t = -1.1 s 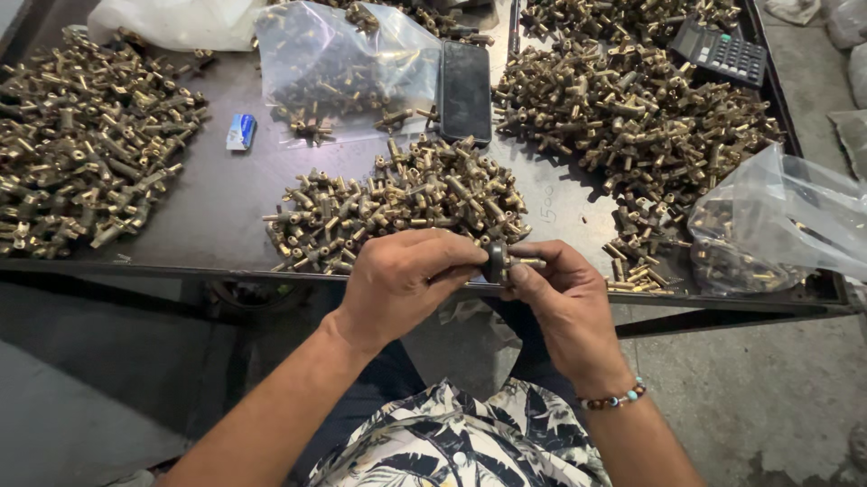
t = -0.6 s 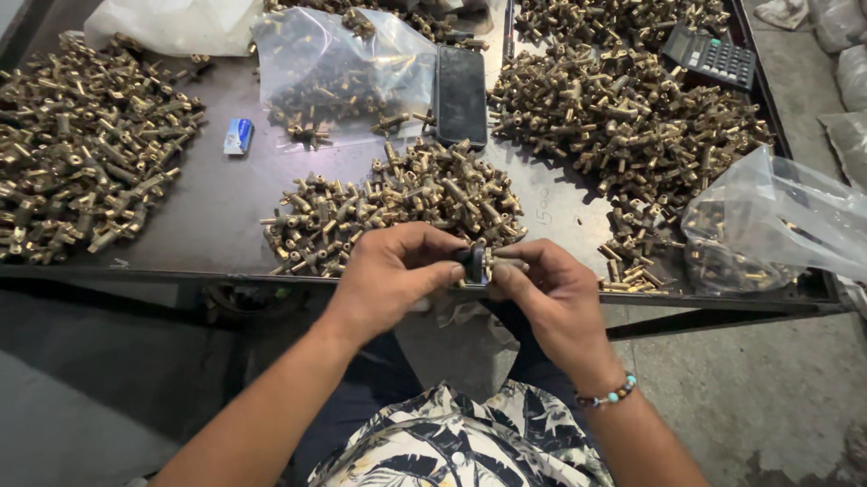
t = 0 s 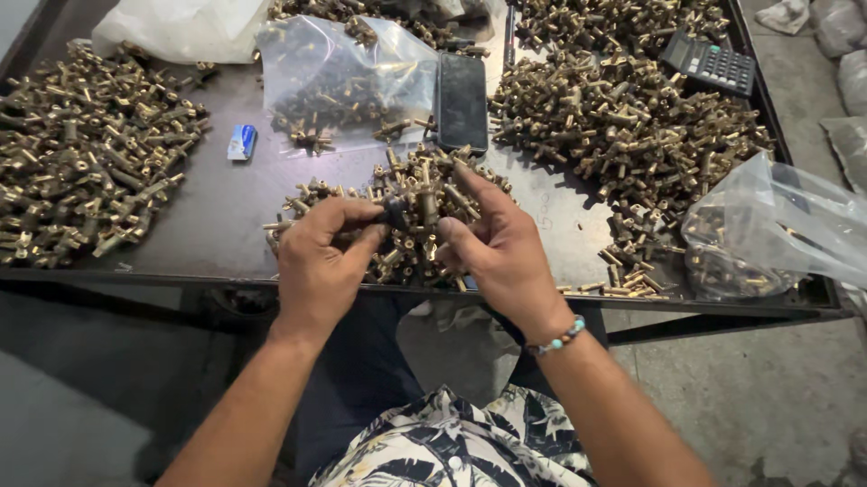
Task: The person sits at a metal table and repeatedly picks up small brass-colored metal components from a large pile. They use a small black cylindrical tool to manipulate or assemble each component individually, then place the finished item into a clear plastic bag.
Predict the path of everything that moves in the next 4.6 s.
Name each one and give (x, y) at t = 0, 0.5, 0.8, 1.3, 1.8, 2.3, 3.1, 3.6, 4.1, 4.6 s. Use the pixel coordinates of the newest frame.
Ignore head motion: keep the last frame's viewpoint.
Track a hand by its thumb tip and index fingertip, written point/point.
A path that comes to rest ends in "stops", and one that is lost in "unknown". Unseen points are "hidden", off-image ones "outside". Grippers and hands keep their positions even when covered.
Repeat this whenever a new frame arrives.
black cylindrical tool: (394, 212) (403, 219) (403, 221) (392, 220) (481, 251) (492, 261) (474, 265) (388, 220) (409, 219) (415, 223)
small brass component: hidden hidden hidden (582, 222) (534, 248) (526, 266) (504, 266) hidden hidden hidden
left hand: (378, 228)/(373, 210) (390, 233)/(383, 220) (391, 231)/(382, 219) (380, 235)/(370, 221) (462, 261)/(460, 244) (469, 275)/(473, 257) (451, 281)/(453, 265) (375, 233)/(371, 221) (396, 232)/(389, 217) (404, 235)/(400, 223)
right hand: (445, 225)/(453, 175) (593, 175)/(629, 122) (597, 192)/(603, 165) (583, 228)/(594, 214) (540, 259)/(537, 242) (529, 279)/(529, 261) (514, 264)/(503, 261) (483, 226)/(488, 183) (583, 212)/(576, 199) (545, 235)/(551, 216)

